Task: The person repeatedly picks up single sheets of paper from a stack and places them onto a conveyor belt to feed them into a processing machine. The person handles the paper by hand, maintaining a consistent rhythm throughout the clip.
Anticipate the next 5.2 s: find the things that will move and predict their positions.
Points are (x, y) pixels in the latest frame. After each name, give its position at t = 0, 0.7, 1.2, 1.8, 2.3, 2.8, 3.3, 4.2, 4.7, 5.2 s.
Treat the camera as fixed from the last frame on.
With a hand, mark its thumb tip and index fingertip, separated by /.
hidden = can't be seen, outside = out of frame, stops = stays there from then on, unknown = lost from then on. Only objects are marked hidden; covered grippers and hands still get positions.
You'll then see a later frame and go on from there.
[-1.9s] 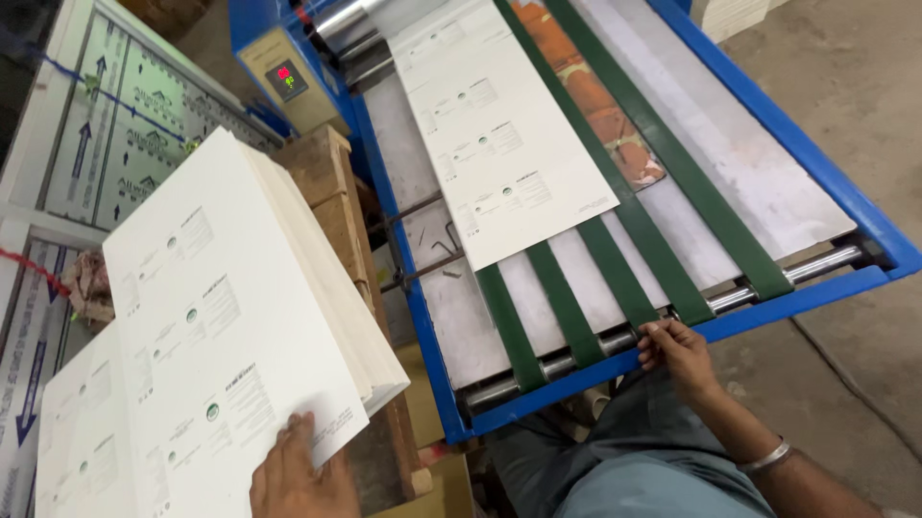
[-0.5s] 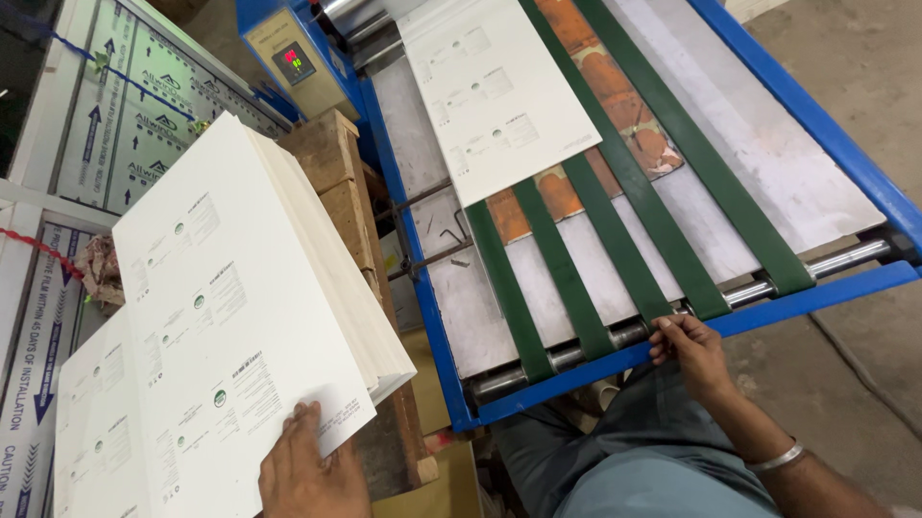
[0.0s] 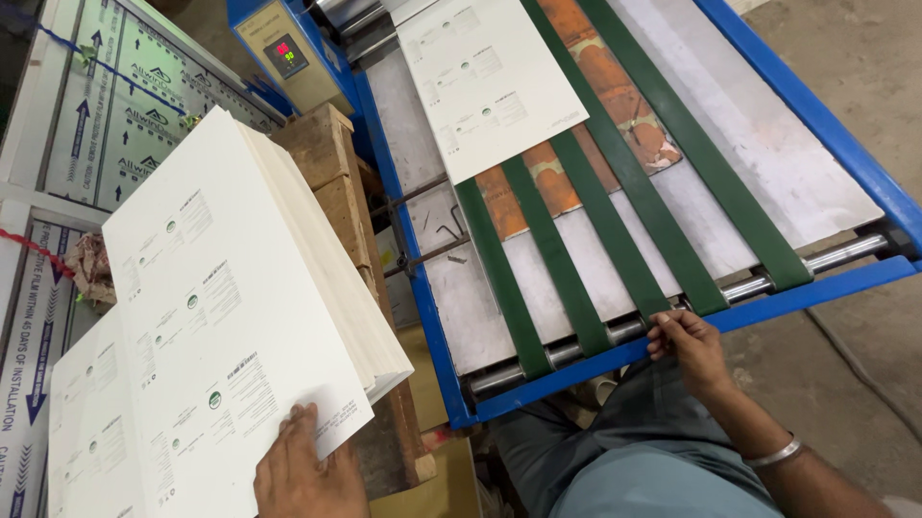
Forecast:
white printed paper sheet: (228, 312) (213, 324) (425, 230) (550, 216) (522, 181) (473, 81) stops
left hand: (342, 435)/(306, 413) (324, 424)/(304, 393) (462, 410)/(407, 373) (360, 412)/(316, 386) (363, 412)/(323, 390) (361, 412)/(320, 388) (357, 413)/(319, 389) (357, 417)/(321, 392) (353, 421)/(320, 394) (351, 422)/(317, 397)
right hand: (659, 306)/(646, 311) (566, 335)/(547, 321) (596, 247)/(592, 231) (663, 273)/(672, 258) (629, 226)/(633, 222) (631, 263)/(620, 264) (637, 303)/(625, 308) stops

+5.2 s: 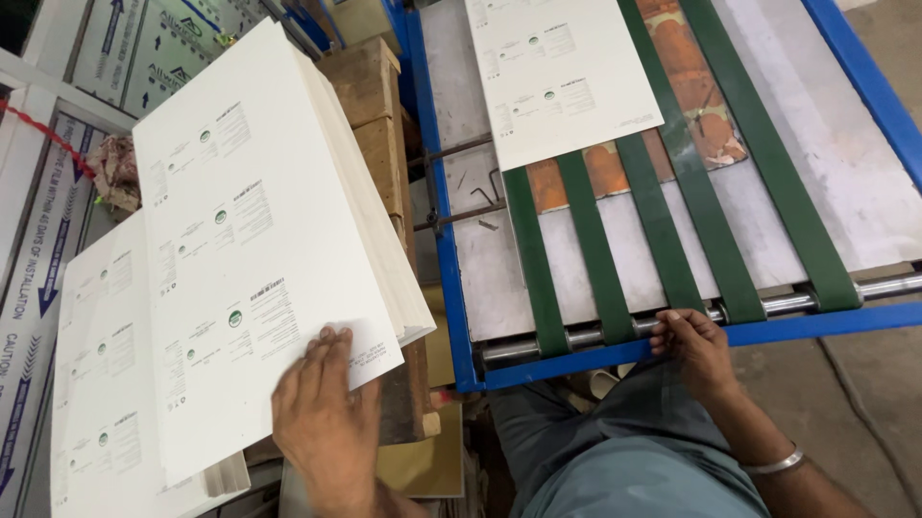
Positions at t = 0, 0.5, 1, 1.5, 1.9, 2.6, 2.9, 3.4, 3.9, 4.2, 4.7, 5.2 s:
white printed paper sheet: (255, 240) (235, 246) (397, 217) (637, 152) (632, 202) (581, 162) (567, 150) (571, 98) stops
left hand: (367, 369)/(337, 338) (312, 353)/(297, 325) (499, 405)/(458, 351) (337, 337)/(305, 311) (356, 366)/(330, 341) (362, 370)/(340, 344) (366, 375)/(341, 343) (361, 377)/(341, 343) (350, 373)/(329, 341) (382, 360)/(348, 333) (351, 378)/(332, 338) (343, 386)/(327, 342)
right hand: (668, 302)/(654, 304) (614, 301)/(596, 298) (565, 261)/(549, 250) (711, 234)/(710, 226) (725, 309)/(724, 293) (687, 240)/(684, 234) (679, 248)/(664, 247) (694, 303)/(678, 303) stops

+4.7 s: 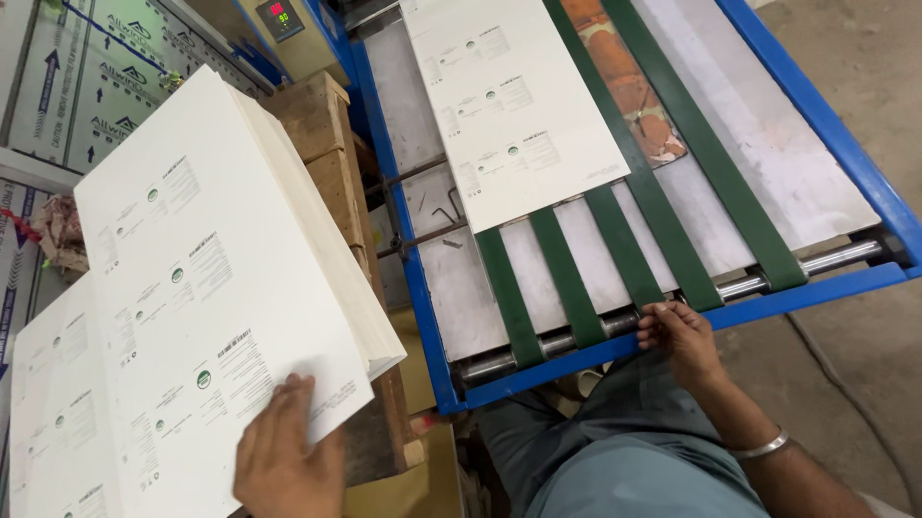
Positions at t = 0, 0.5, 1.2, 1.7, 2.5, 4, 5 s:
white printed paper sheet: (213, 291) (212, 295) (208, 309) (414, 216) (553, 210) (491, 90) (491, 90)
left hand: (325, 417)/(300, 380) (317, 428)/(294, 385) (326, 395)/(310, 360) (467, 411)/(410, 372) (345, 377)/(312, 365) (345, 368)/(314, 361) (346, 366)/(311, 361)
right hand: (655, 293)/(640, 298) (656, 291)/(641, 297) (582, 309)/(561, 304) (594, 248)/(590, 235) (681, 284)/(681, 266) (650, 294)/(636, 288) (651, 296)/(640, 289)

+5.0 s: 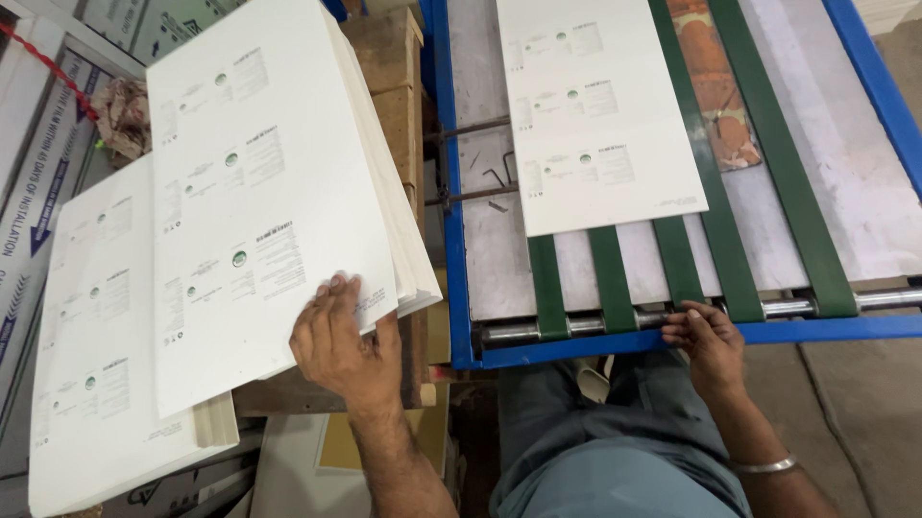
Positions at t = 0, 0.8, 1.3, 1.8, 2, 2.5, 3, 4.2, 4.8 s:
white printed paper sheet: (267, 187) (269, 183) (260, 202) (476, 176) (587, 125) (622, 186) (621, 218) (603, 156) (628, 108)
left hand: (387, 294)/(354, 281) (375, 296)/(348, 282) (307, 325)/(297, 293) (499, 352)/(454, 303) (394, 309)/(342, 273) (372, 313)/(343, 290) (379, 295)/(344, 291) (383, 293)/(348, 287) (375, 288)/(342, 282)
right hand: (690, 298)/(678, 290) (689, 295)/(678, 287) (607, 287)/(587, 273) (646, 239)/(645, 222) (706, 220)/(718, 203) (716, 305)/(721, 287) (717, 351)/(709, 345) (698, 285)/(683, 285) (695, 298)/(680, 291)

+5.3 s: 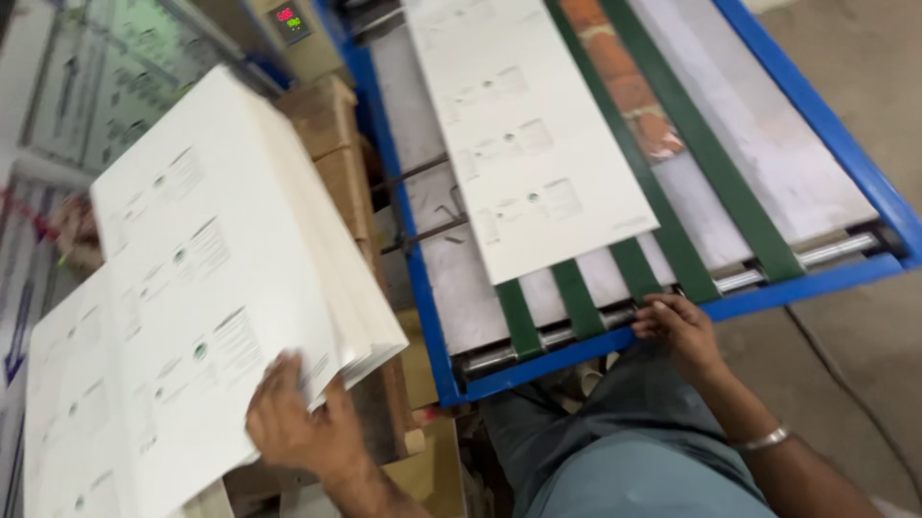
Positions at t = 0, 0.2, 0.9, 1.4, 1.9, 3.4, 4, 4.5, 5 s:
white printed paper sheet: (213, 273) (218, 268) (217, 266) (213, 269) (211, 274) (533, 225) (523, 217) (499, 195) (470, 181)
left hand: (330, 364)/(295, 356) (320, 360)/(289, 362) (316, 375)/(286, 367) (299, 390)/(278, 365) (304, 394)/(285, 362) (341, 373)/(311, 363) (350, 367)/(315, 366) stops
right hand: (652, 289)/(637, 283) (651, 290)/(637, 284) (651, 292)/(637, 287) (651, 289)/(637, 286) (643, 287)/(630, 285) (691, 307)/(690, 284) (695, 300)/(696, 271) (663, 259)/(681, 239) (609, 274)/(626, 237)

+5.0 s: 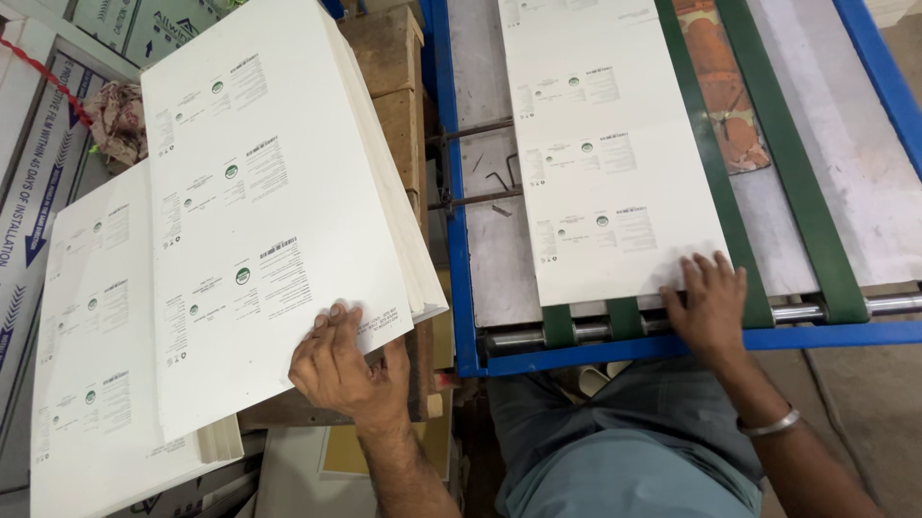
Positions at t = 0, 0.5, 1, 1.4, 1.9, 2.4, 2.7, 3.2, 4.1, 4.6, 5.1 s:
white printed paper sheet: (612, 151) (618, 134) (682, 77) stops
white printed paper sheet: (268, 199) (268, 199) (268, 199) (269, 200) (274, 208) (269, 208) (275, 220) (492, 170) (640, 185) (630, 217) (625, 187)
white printed paper sheet: hidden hidden hidden hidden hidden hidden hidden (251, 207) (235, 194) (254, 181) (255, 182)
left hand: (393, 319)/(355, 312) (395, 318)/(356, 310) (393, 322)/(352, 310) (373, 330)/(333, 303) (361, 349)/(342, 314) (353, 352)/(339, 310) (378, 349)/(364, 304) (494, 374)/(445, 320) (297, 296)/(282, 268) (356, 280)/(332, 250) (349, 282)/(326, 250)
right hand: (658, 278)/(683, 244) (634, 255)/(656, 221) (676, 288)/(706, 260) (676, 290)/(704, 261) (676, 290)/(701, 263) (682, 289)/(707, 262) (612, 307)/(611, 268) (653, 246)/(647, 234) (738, 282)/(743, 264) (725, 332)/(721, 322) (708, 281)/(707, 279)

